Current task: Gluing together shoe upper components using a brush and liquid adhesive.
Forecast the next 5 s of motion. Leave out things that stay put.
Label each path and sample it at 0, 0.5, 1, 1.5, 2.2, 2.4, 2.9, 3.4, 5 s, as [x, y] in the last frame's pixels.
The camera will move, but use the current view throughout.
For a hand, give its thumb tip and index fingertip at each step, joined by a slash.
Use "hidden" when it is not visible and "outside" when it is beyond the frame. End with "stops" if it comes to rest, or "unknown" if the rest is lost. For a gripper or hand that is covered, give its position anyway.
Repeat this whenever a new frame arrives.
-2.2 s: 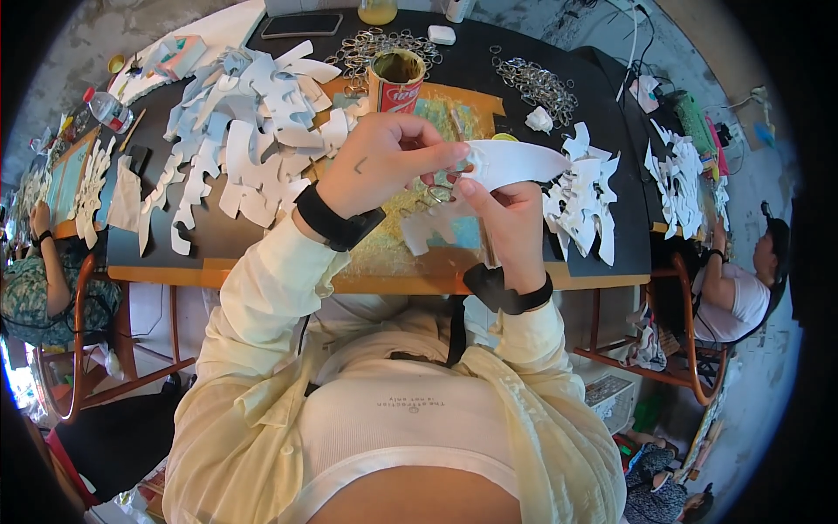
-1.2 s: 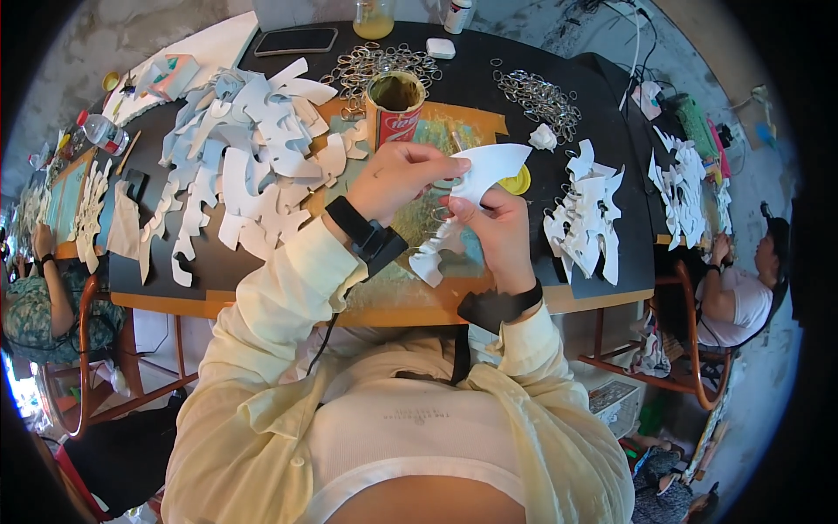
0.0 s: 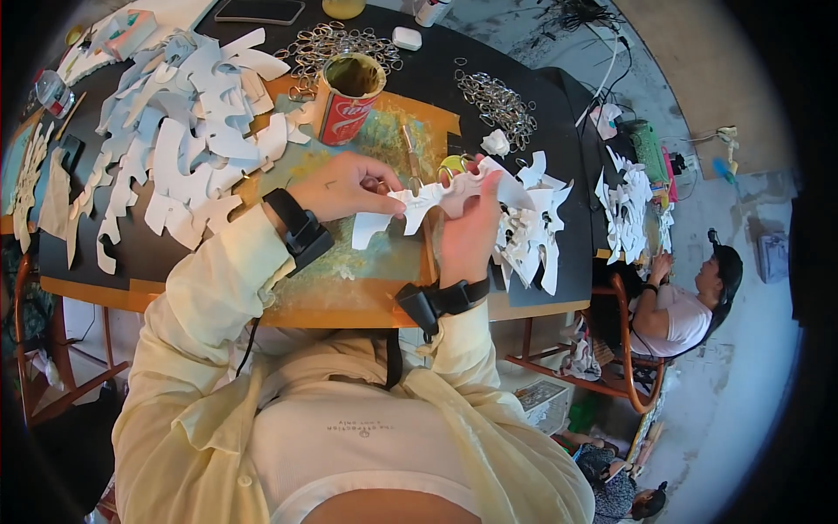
white shoe upper piece with metal rings: [448, 195] [449, 182] [553, 220] hidden hidden hidden hidden hidden hidden
white notched shoe upper piece: [186, 189] [186, 189] [186, 189] [186, 189] [186, 189] [186, 189] [186, 189] [203, 203] [329, 247]
wooden-handled glue brush: [426, 220] [426, 220] [426, 220] [426, 220] [426, 220] [426, 220] [426, 220] [426, 220] [427, 196]
left hand: [393, 213]/[396, 198] [387, 176]/[395, 158] [417, 291]/[446, 242] outside [134, 509]/[158, 512] [131, 491]/[153, 490] [118, 436]/[133, 420] [131, 425]/[133, 382] [250, 256]/[250, 248]
right hand: [497, 173]/[470, 160] [505, 175]/[479, 158] [590, 180]/[567, 201] [590, 217]/[593, 203] [548, 248]/[540, 239] [410, 295]/[398, 284] [258, 284]/[248, 255] [265, 279]/[257, 261] [429, 233]/[433, 200]

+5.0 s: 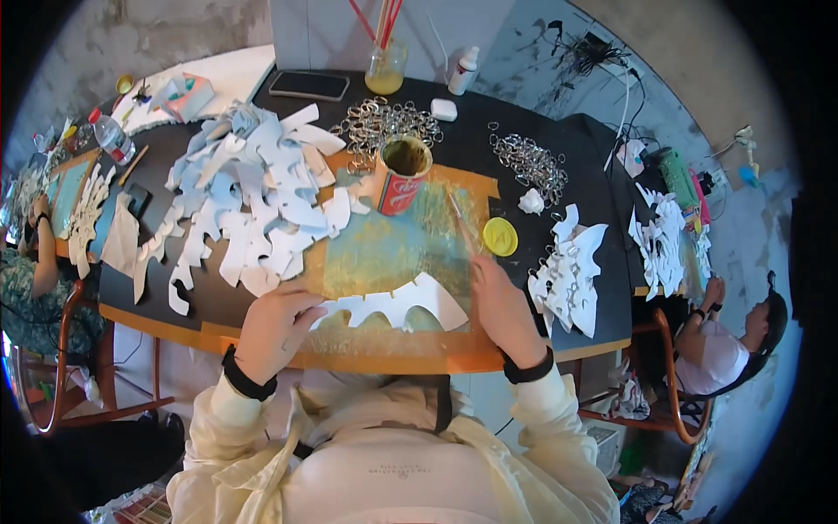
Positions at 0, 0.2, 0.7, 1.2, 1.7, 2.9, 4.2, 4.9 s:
white notched shoe upper piece: [390, 303] [409, 289] [406, 272] [407, 267] [403, 267] stops
wooden-handled glue brush: [473, 255] [530, 242] [605, 233] [501, 113] [495, 109] [446, 344] [443, 335] [442, 337]
left hand: [320, 309]/[320, 302] [343, 295]/[340, 293] [347, 281]/[346, 280] [347, 281]/[349, 282] [346, 278]/[349, 279] [350, 276]/[351, 276] [351, 282]/[350, 282] [346, 282]/[346, 286]
right hand: [477, 288]/[478, 258] [525, 280]/[526, 267] [671, 262]/[641, 247] [476, 119]/[476, 126] [511, 95]/[504, 105] [474, 383]/[484, 354] [464, 354]/[468, 340] [450, 345]/[456, 336]

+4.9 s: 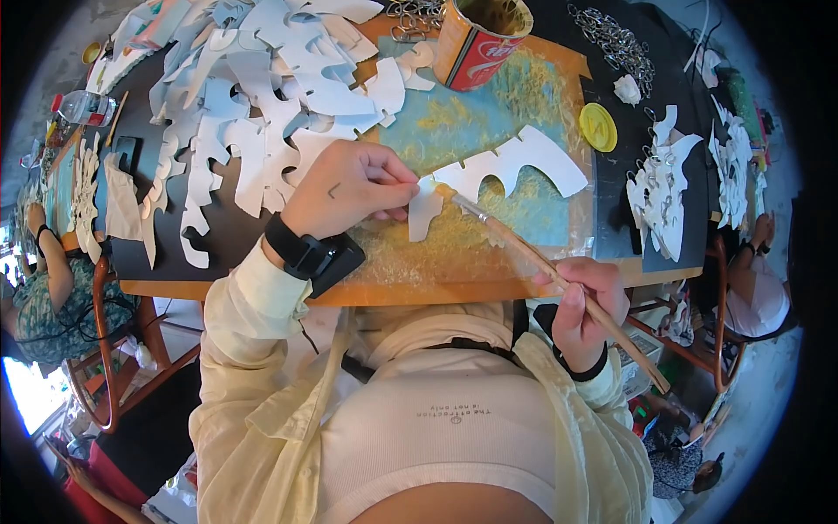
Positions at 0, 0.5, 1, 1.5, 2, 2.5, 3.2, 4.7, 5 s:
wooden-handled glue brush: [557, 275] [549, 248] [603, 275] [586, 257] [594, 243] [585, 253] [601, 249] [568, 260] [564, 264]
right hand: [560, 282]/[566, 268] [546, 268]/[555, 249] [638, 316]/[638, 285] [582, 251]/[579, 238] [601, 238]/[596, 235] [575, 261]/[600, 220] [593, 261]/[613, 210] [561, 267]/[575, 233] [551, 265]/[563, 238]

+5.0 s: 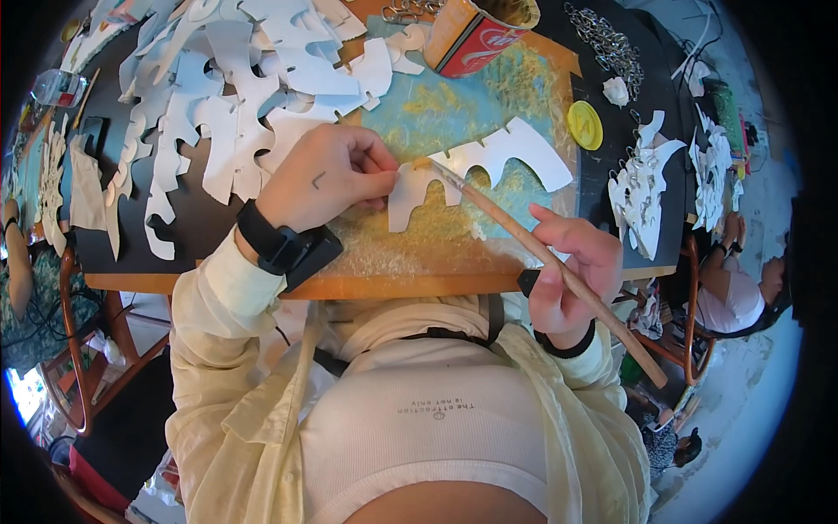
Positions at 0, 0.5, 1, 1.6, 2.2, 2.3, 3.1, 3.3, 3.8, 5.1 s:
wooden-handled glue brush: [553, 262] [548, 277] [543, 263] [542, 289] [543, 280] [552, 286] [561, 260] [642, 217] [648, 4] [691, 194]
right hand: [540, 262]/[552, 235] [541, 297]/[570, 260] [541, 293]/[568, 269] [538, 308]/[561, 283] [530, 290]/[560, 252] [534, 295]/[565, 255] [543, 262]/[569, 242] [666, 285]/[671, 242] outside [742, 209]/[720, 186]

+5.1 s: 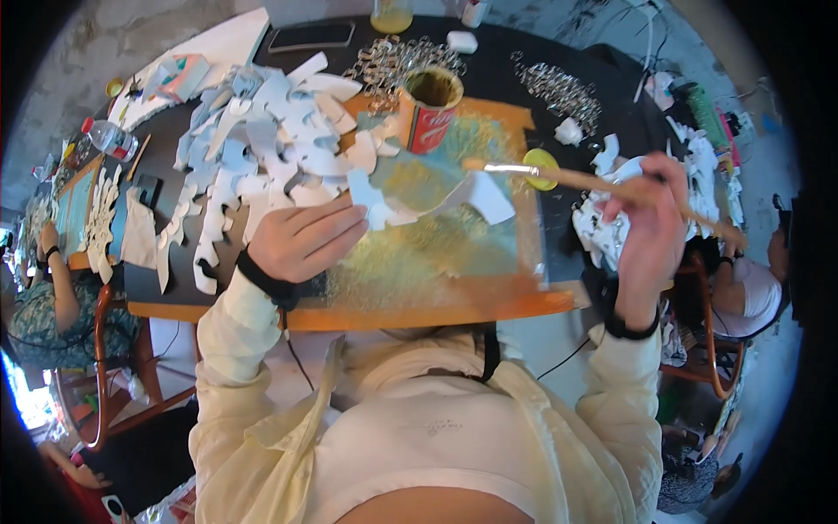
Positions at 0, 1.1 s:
white notched shoe upper piece: [429, 210] [430, 237]
wooden-handled glue brush: [609, 189] [511, 282]
left hand: [341, 232]/[358, 222] [352, 244]/[362, 242]
right hand: [662, 178]/[638, 170] [588, 298]/[558, 289]

